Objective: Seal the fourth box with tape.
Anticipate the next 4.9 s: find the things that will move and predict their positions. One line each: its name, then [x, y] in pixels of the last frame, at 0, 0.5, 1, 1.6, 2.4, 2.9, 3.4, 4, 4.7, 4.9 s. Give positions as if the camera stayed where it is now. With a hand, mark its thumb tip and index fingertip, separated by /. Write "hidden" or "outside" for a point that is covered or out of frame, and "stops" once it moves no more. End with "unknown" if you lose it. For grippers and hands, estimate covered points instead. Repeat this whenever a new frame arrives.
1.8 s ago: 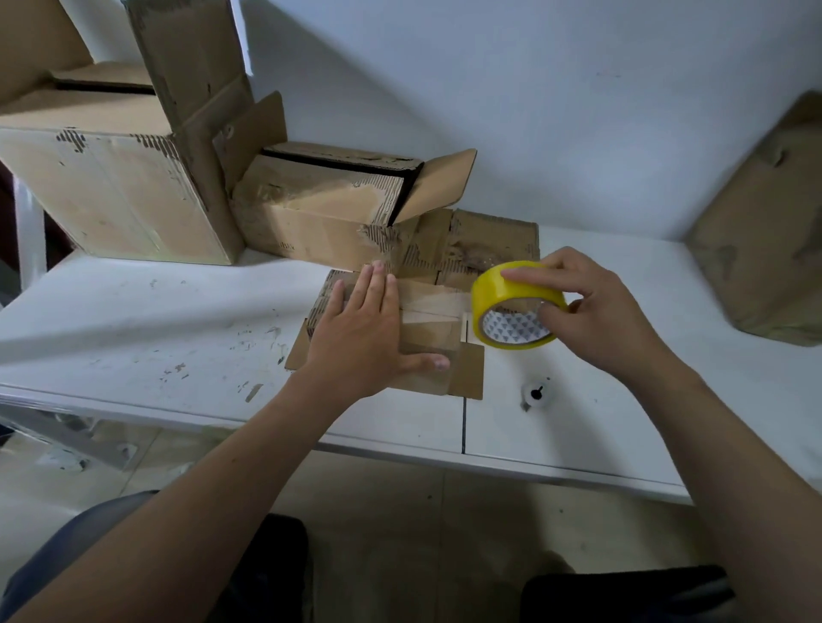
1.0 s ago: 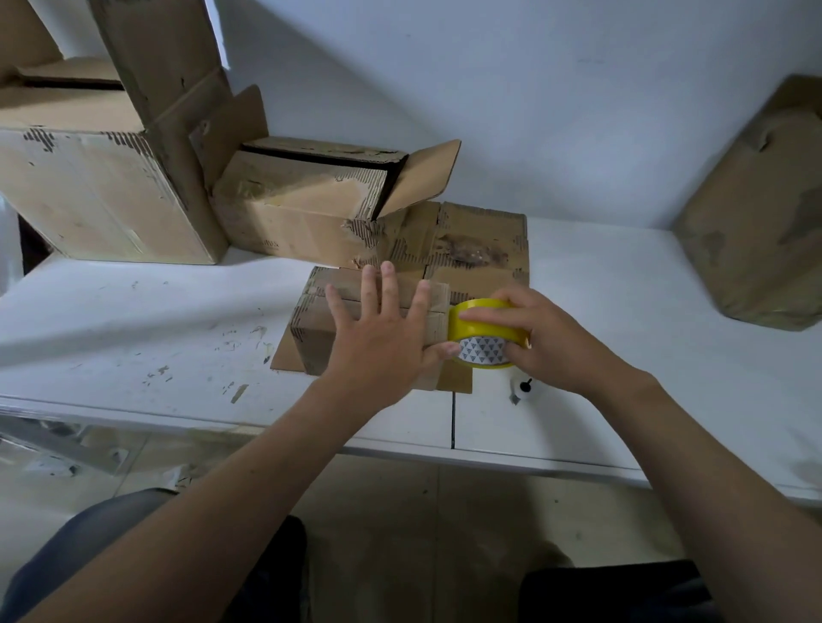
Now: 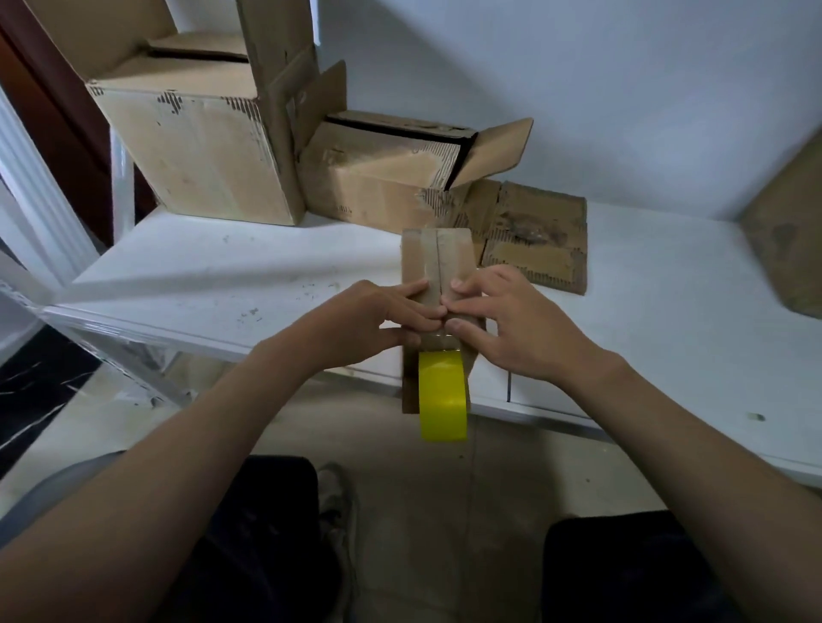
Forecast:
small cardboard box: [437, 308] [451, 302] [449, 307] [449, 304] [454, 299] stops
yellow tape roll: [443, 394] [443, 394] [432, 436] [430, 433] [452, 435] [441, 431] [434, 433] [436, 448] [424, 435] [418, 433]
small white box cutter: [580, 353] [580, 353] [580, 353] [580, 353] [565, 364] [479, 338] [451, 354] [507, 345] [535, 352] [542, 354]
left hand: [413, 344]/[439, 318] [413, 325]/[393, 315] [442, 374]/[437, 376] [439, 378]/[431, 380] [437, 373]/[440, 369] [442, 370]/[443, 374] [434, 370]/[437, 377] [434, 391]/[440, 398] [423, 369]/[432, 377] [418, 368]/[428, 378]
right hand: [450, 321]/[442, 304] [430, 327]/[454, 307] [433, 327]/[458, 306] [436, 341]/[456, 290] [562, 373]/[571, 359] [472, 348]/[464, 321] [453, 365]/[445, 349] [502, 350]/[489, 340] [519, 300]/[520, 266] [457, 304]/[459, 261]

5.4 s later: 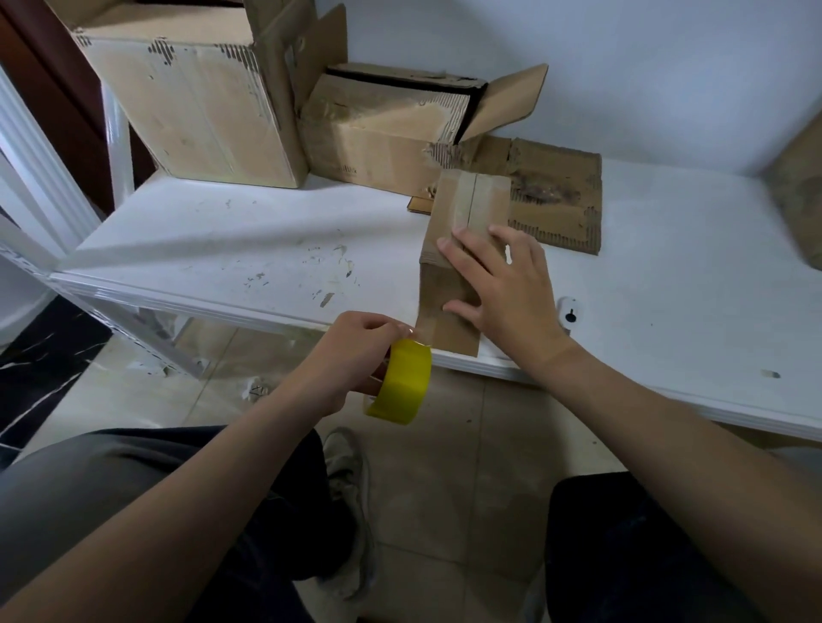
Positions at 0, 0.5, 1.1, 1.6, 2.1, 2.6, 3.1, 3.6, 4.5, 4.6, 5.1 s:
small cardboard box: [460, 254] [478, 251] [478, 251] [478, 251] [478, 251] [478, 251] [478, 251] [478, 251] [469, 239] [470, 240] [467, 245]
yellow tape roll: [399, 380] [438, 274] [510, 259] [581, 280] [631, 277] [614, 265] [584, 270] [533, 268] [523, 276] stops
left hand: [411, 324]/[420, 334] [402, 243]/[427, 238] [473, 223]/[467, 230] [473, 236]/[476, 247] [453, 243]/[455, 254] [441, 237]/[443, 243] [437, 245]/[437, 247] [417, 233]/[423, 237] [495, 230]/[427, 193] [509, 242]/[436, 192] [434, 214]/[436, 228]
right hand: [448, 304]/[449, 240] [416, 305]/[449, 211] [493, 291]/[499, 229] [557, 308]/[551, 261] [610, 303]/[596, 275] [588, 292]/[581, 270] [563, 295]/[553, 273] [515, 289]/[507, 267] [505, 295]/[503, 265] stops

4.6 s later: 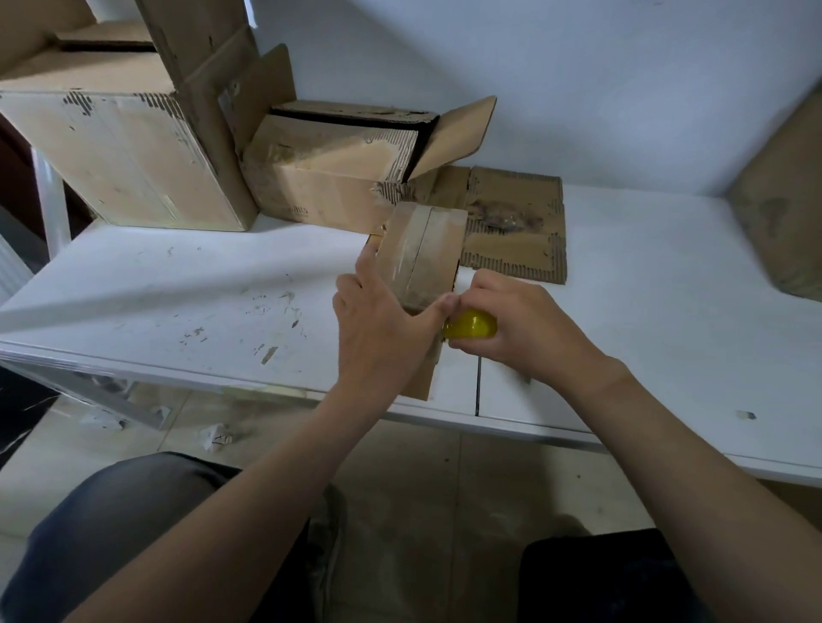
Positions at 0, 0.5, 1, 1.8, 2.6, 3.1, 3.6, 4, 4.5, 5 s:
small cardboard box: [414, 289] [414, 293] [429, 297] [425, 291] [413, 279] [407, 286] [405, 275] [419, 283] [457, 251] [430, 261]
yellow tape roll: [471, 325] [472, 324] [487, 317] [481, 314] [451, 331] [457, 338] [446, 353] [415, 434] [421, 285] [424, 316]
left hand: [453, 293]/[372, 240] [373, 263]/[379, 276] [447, 305]/[405, 282] [386, 317]/[377, 310] [425, 307]/[363, 257] [424, 317]/[368, 260] [423, 315]/[358, 236] [433, 373]/[402, 198] [446, 317]/[398, 249] [439, 292]/[412, 276]
right hand: [450, 346]/[449, 311] [454, 346]/[452, 314] [441, 303]/[480, 315] [444, 332]/[475, 316] [429, 365]/[424, 313] [439, 366]/[440, 311] [439, 321]/[443, 251] [401, 371]/[399, 179] [462, 263]/[499, 182] [429, 275]/[458, 229]

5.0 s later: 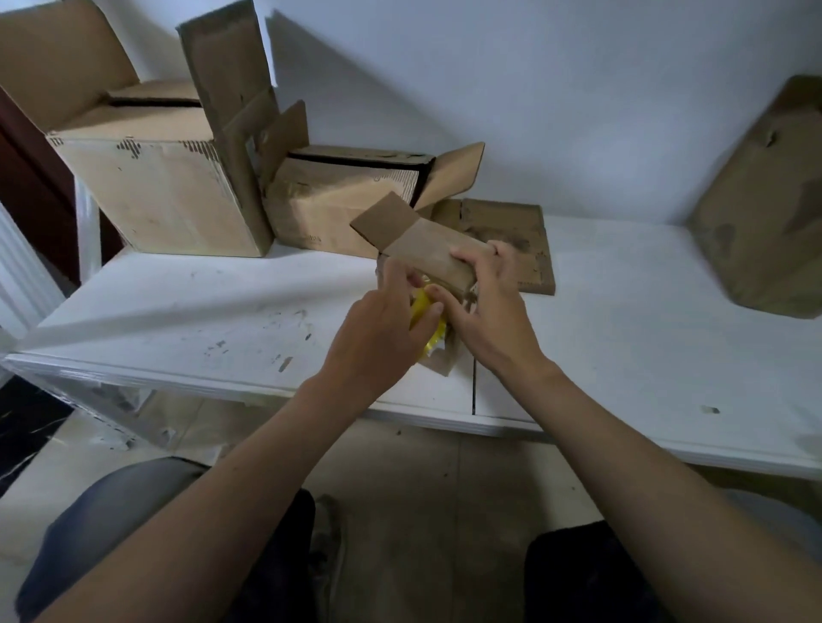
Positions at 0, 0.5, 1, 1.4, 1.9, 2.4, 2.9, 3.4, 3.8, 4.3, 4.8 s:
yellow tape roll: [426, 319] [395, 322] [395, 322] [401, 325] [400, 325] [399, 328] [383, 332] [375, 365] [358, 361] [368, 366] [361, 331]
small white box cutter: [519, 367] [519, 367] [519, 367] [521, 369] [465, 282] [442, 310] [450, 327] [500, 376] [500, 368] stops
left hand: [439, 299]/[416, 285] [405, 295]/[402, 282] [406, 293]/[406, 289] [412, 292]/[413, 292] [408, 286]/[406, 285] [409, 287]/[406, 284] [392, 292]/[392, 292] [400, 311]/[392, 318] [377, 306]/[374, 312] [377, 314]/[379, 316] [382, 316]/[353, 278]
right hand: [430, 286]/[453, 249] [431, 283]/[449, 253] [506, 286]/[502, 264] [524, 373]/[514, 362] [453, 285]/[465, 285] [426, 314]/[442, 316] [437, 326]/[457, 336] [490, 377]/[506, 372] [433, 279]/[453, 233] [408, 306]/[476, 221] [409, 279]/[475, 204]

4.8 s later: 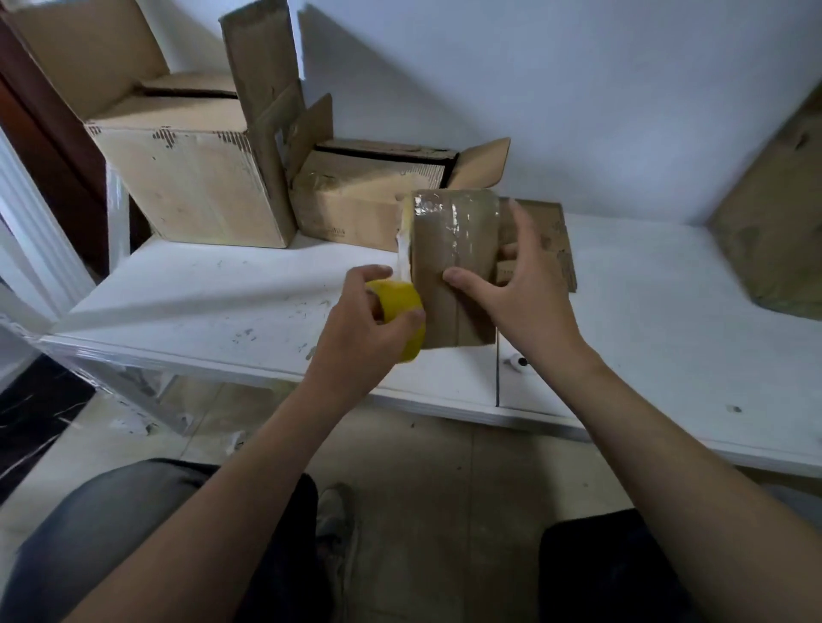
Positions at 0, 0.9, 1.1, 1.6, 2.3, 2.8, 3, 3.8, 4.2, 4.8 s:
small cardboard box: [452, 267] [440, 325] [437, 325] [442, 319] [442, 319] [442, 319] [442, 319] [442, 319] [438, 300] [435, 295]
yellow tape roll: [396, 320] [388, 298] [374, 306] [437, 297] [508, 299] [557, 301] [552, 324] [508, 339] [498, 332] [480, 328]
left hand: [417, 306]/[389, 268] [412, 302]/[383, 266] [392, 280]/[369, 254] [417, 254]/[434, 233] [468, 276]/[437, 261] [409, 262]/[411, 266] [401, 292]/[403, 296] [384, 305]/[392, 302] [385, 291]/[393, 292] [433, 276]/[378, 260]
right hand: [445, 270]/[511, 198] [444, 312]/[449, 282] [432, 339]/[445, 280] [421, 306]/[472, 208] [484, 326]/[497, 260] [533, 329]/[528, 296] [538, 351]/[525, 323] [488, 352]/[481, 328] [478, 343]/[474, 317] [461, 343]/[459, 307]

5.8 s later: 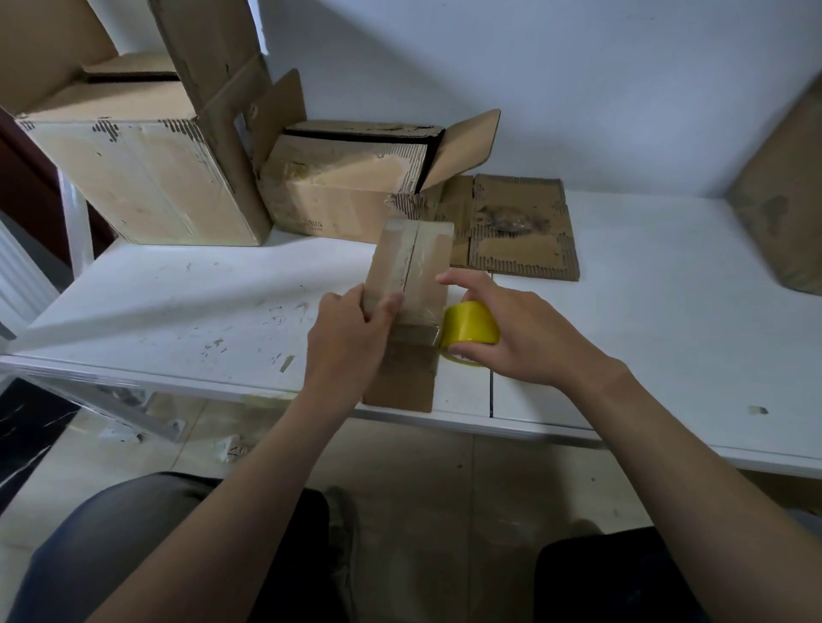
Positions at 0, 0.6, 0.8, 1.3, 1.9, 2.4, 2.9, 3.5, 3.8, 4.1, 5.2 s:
small cardboard box: [405, 308] [409, 311] [408, 312] [408, 310] [389, 291] [388, 287] [411, 288] [450, 287] [473, 281] [440, 301] [396, 271]
yellow tape roll: [469, 331] [467, 321] [465, 322] [462, 323] [428, 345] [429, 337] [436, 394] [443, 408] [419, 332] [396, 310] [393, 355]
left hand: [398, 287]/[382, 302] [404, 323]/[338, 269] [382, 323]/[345, 281] [369, 333]/[363, 330] [397, 319]/[342, 279] [406, 326]/[344, 283] [441, 343]/[360, 251] [442, 312]/[402, 182] [450, 296]/[401, 254] [409, 308]/[393, 254] [401, 315]/[412, 299]
right hand: [445, 356]/[445, 275] [429, 332]/[442, 279] [432, 333]/[435, 296] [432, 335]/[434, 297] [411, 378]/[413, 310] [411, 363]/[416, 312] [416, 357]/[413, 216] [451, 350]/[432, 214] [456, 264]/[492, 175] [436, 298]/[462, 231] [418, 279]/[441, 236]

